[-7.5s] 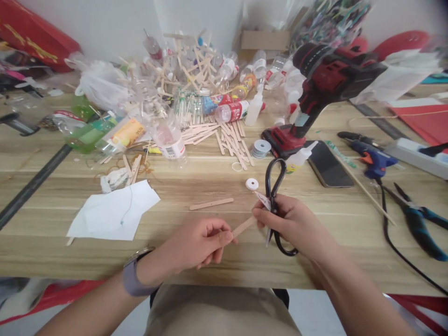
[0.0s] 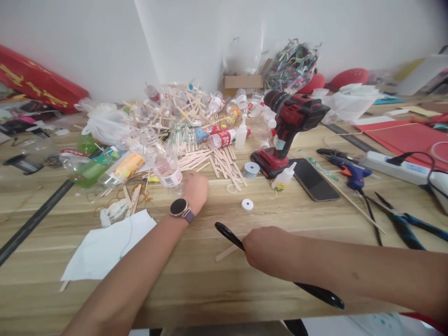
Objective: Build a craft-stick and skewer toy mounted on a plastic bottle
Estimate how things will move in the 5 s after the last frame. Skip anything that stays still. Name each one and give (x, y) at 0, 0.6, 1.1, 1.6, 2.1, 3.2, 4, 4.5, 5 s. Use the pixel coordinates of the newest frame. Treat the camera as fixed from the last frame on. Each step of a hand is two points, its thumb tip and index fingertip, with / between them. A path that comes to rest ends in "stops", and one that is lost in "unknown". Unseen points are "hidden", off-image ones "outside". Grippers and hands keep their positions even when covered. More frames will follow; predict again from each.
black-handled scissors: (270, 264) (267, 260) (266, 266) (246, 256) (250, 273) (262, 277) (262, 295) (265, 280) (268, 300)
wooden craft stick: (230, 250) (230, 251) (232, 248) (235, 238) (231, 241) (229, 245) (233, 245) stops
left hand: (214, 190)/(212, 179) (223, 257)/(223, 259) (224, 250)/(225, 256) (221, 253)/(230, 258) (217, 262)/(228, 252) (210, 275)/(223, 249) (209, 282)/(223, 251) (212, 286)/(223, 252) (207, 286)/(224, 255)
right hand: (256, 257)/(258, 261) (249, 248)/(257, 261) (248, 252)/(262, 275) (264, 259)/(257, 267) (247, 256)/(255, 279) (234, 254)/(248, 295) (237, 261)/(242, 272) (236, 257)/(248, 299) (236, 265)/(242, 276)

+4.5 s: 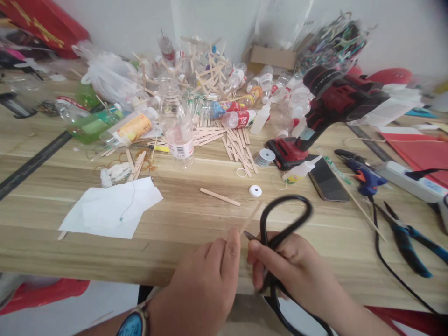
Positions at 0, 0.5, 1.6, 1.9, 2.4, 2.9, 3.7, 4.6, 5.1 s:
black-handled scissors: (276, 263) (279, 282) (293, 246) (305, 263) (280, 258) (289, 250) (302, 247) (279, 242) (282, 242)
wooden craft stick: (244, 227) (245, 229) (251, 222) (252, 225) (252, 234) (248, 228) (235, 211) (235, 216) (236, 216)
left hand: (219, 260)/(233, 230) (214, 259)/(233, 233) (236, 243)/(246, 233) (244, 226)/(239, 258) (249, 235)/(234, 268) (244, 229)/(235, 263) (230, 212)/(232, 222) (224, 224)/(227, 230) (224, 225)/(231, 231)
right hand: (249, 237)/(252, 276) (252, 246)/(247, 255) (257, 238)/(254, 260) (260, 246)/(251, 258) (253, 250)/(258, 288) (249, 248)/(252, 272) (258, 233)/(256, 255) (241, 233)/(250, 257) (245, 234)/(251, 258)

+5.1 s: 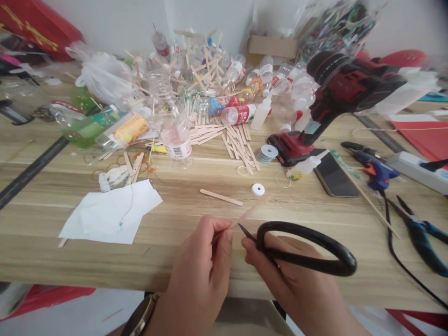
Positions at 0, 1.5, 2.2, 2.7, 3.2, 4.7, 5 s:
black-handled scissors: (288, 249) (292, 253) (292, 254) (299, 260) (279, 257) (274, 261) (273, 257)
wooden craft stick: (238, 220) (241, 222) (241, 223) (247, 227) (244, 226) (239, 221) (242, 221)
left hand: (225, 230)/(232, 236) (226, 234)/(232, 242) (227, 235)/(233, 241) (226, 247)/(239, 234) (223, 251)/(239, 233) (233, 240)/(239, 230) (233, 240)/(241, 225)
right hand: (248, 241)/(256, 265) (249, 243)/(255, 266) (252, 244)/(253, 262) (257, 245)/(256, 267) (253, 236)/(259, 278) (259, 232)/(253, 242) (243, 235)/(247, 281)

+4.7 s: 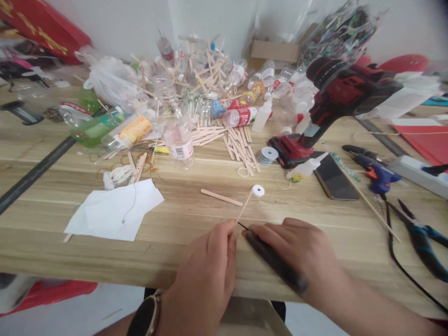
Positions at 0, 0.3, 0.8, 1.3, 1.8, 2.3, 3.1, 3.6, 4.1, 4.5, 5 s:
black-handled scissors: (272, 259) (270, 254) (270, 253) (269, 254) (267, 254) (281, 252) (273, 261) (269, 272) (297, 256) (273, 277) (264, 275)
left hand: (232, 237)/(237, 229) (232, 237)/(240, 223) (227, 234)/(239, 228) (235, 240)/(244, 226) (232, 239)/(239, 228) (232, 241)/(239, 232) (235, 244)/(246, 227) (233, 232)/(236, 253) (228, 220)/(235, 220) (232, 227)/(233, 247) (231, 224)/(234, 239)
right hand: (257, 230)/(252, 241) (241, 232)/(245, 278) (241, 234)/(243, 264) (243, 229)/(240, 270) (243, 232)/(245, 265) (248, 236)/(246, 250) (243, 234)/(246, 271) (260, 244)/(246, 231) (258, 241)/(248, 256) (259, 240)/(245, 236) (259, 236)/(247, 230)

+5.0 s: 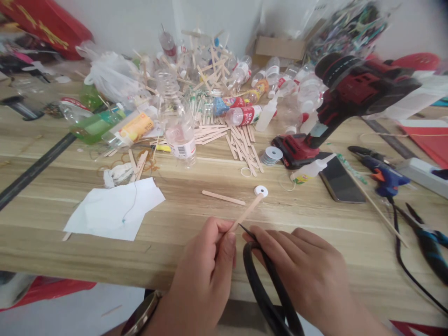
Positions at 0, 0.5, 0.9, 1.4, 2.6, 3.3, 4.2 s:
black-handled scissors: (270, 282) (264, 283) (259, 288) (278, 263) (255, 278) (272, 280) (258, 272)
left hand: (235, 228)/(238, 243) (232, 237)/(237, 243) (236, 238)/(235, 250) (232, 248)/(239, 242) (225, 239)/(233, 245) (231, 234)/(230, 254) (231, 241)/(226, 270)
right hand: (265, 241)/(251, 233) (269, 247)/(258, 240) (277, 253)/(258, 240) (251, 241)/(258, 280) (250, 236)/(246, 248) (271, 246)/(255, 242) (278, 251)/(257, 236)

